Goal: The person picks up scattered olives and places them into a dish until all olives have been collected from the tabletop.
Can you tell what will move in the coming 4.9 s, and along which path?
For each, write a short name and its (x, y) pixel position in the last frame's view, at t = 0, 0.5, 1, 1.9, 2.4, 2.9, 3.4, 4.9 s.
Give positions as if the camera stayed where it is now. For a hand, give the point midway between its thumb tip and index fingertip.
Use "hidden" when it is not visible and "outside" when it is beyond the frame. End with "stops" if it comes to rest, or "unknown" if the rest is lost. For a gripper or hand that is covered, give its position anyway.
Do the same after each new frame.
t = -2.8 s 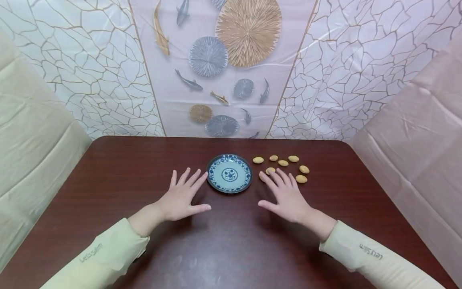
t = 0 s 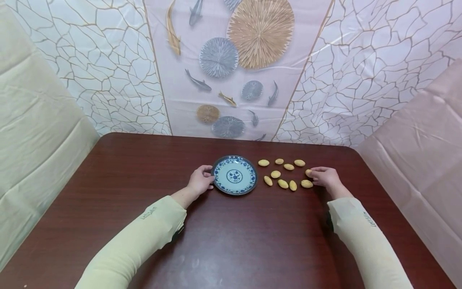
yellow olive: (309, 173) (306, 168) (291, 161) (252, 168) (235, 175) (229, 180) (227, 184) (228, 184)
right hand: (312, 170) (310, 166) (295, 160) (256, 166) (241, 173) (234, 179) (231, 183) (297, 165)

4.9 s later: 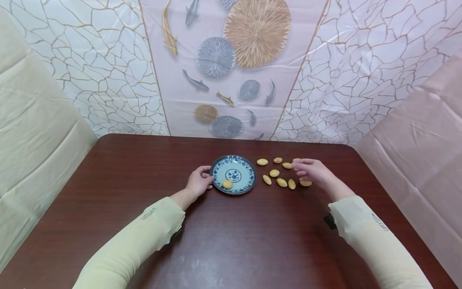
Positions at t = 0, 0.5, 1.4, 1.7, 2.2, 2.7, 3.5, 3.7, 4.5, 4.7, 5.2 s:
yellow olive: (305, 183) (305, 183) (305, 182) (302, 178) (290, 169) (271, 166) (241, 177) (239, 178) (237, 183) stops
right hand: (295, 164) (305, 171) (307, 179) (304, 175) (294, 165) (276, 163) (246, 174) (244, 176) (242, 176) (245, 171) (273, 160)

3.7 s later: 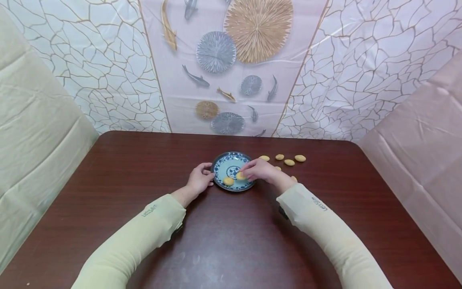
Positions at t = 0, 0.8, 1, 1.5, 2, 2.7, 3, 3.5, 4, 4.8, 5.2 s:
yellow olive: (294, 178) (294, 178) (294, 178) (294, 178) (294, 178) (294, 178) (292, 180) (291, 178) (284, 171) (265, 164) (256, 164)
right hand: (245, 173) (243, 174) (246, 168) (275, 157) (292, 169) (295, 177) (294, 177) (294, 174) (288, 167) (271, 160) (261, 161)

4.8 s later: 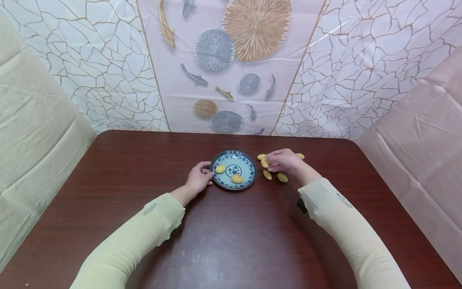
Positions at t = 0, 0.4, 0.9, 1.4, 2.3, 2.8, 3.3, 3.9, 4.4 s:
yellow olive: (264, 163) (255, 163) (243, 168) (238, 171) stops
right hand: (269, 159) (260, 159) (248, 164) (243, 168) (261, 159) (281, 163) (284, 175) (284, 174) (283, 169)

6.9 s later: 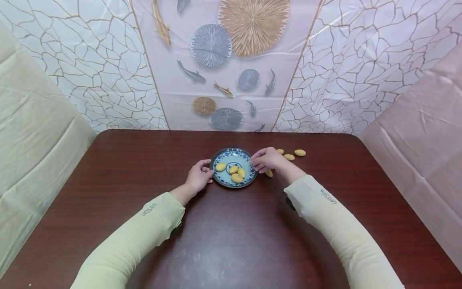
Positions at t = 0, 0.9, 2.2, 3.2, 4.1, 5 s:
yellow olive: (269, 173) (269, 173) (264, 167) (249, 163) (241, 166) (242, 167)
right hand: (255, 161) (272, 166) (269, 164) (254, 161) (246, 164) (258, 157)

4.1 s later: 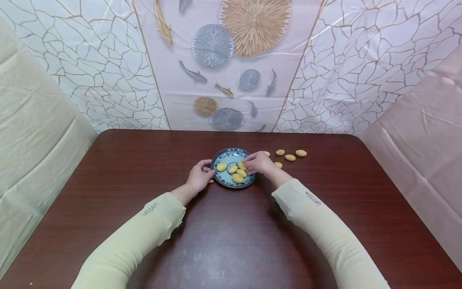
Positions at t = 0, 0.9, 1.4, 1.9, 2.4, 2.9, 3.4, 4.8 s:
yellow olive: (278, 165) (278, 165) (278, 165) (278, 165) (278, 165) (275, 166) (273, 163) (246, 161)
right hand: (247, 164) (259, 157) (276, 157) (283, 160) (281, 164) (278, 164) (278, 160) (252, 158)

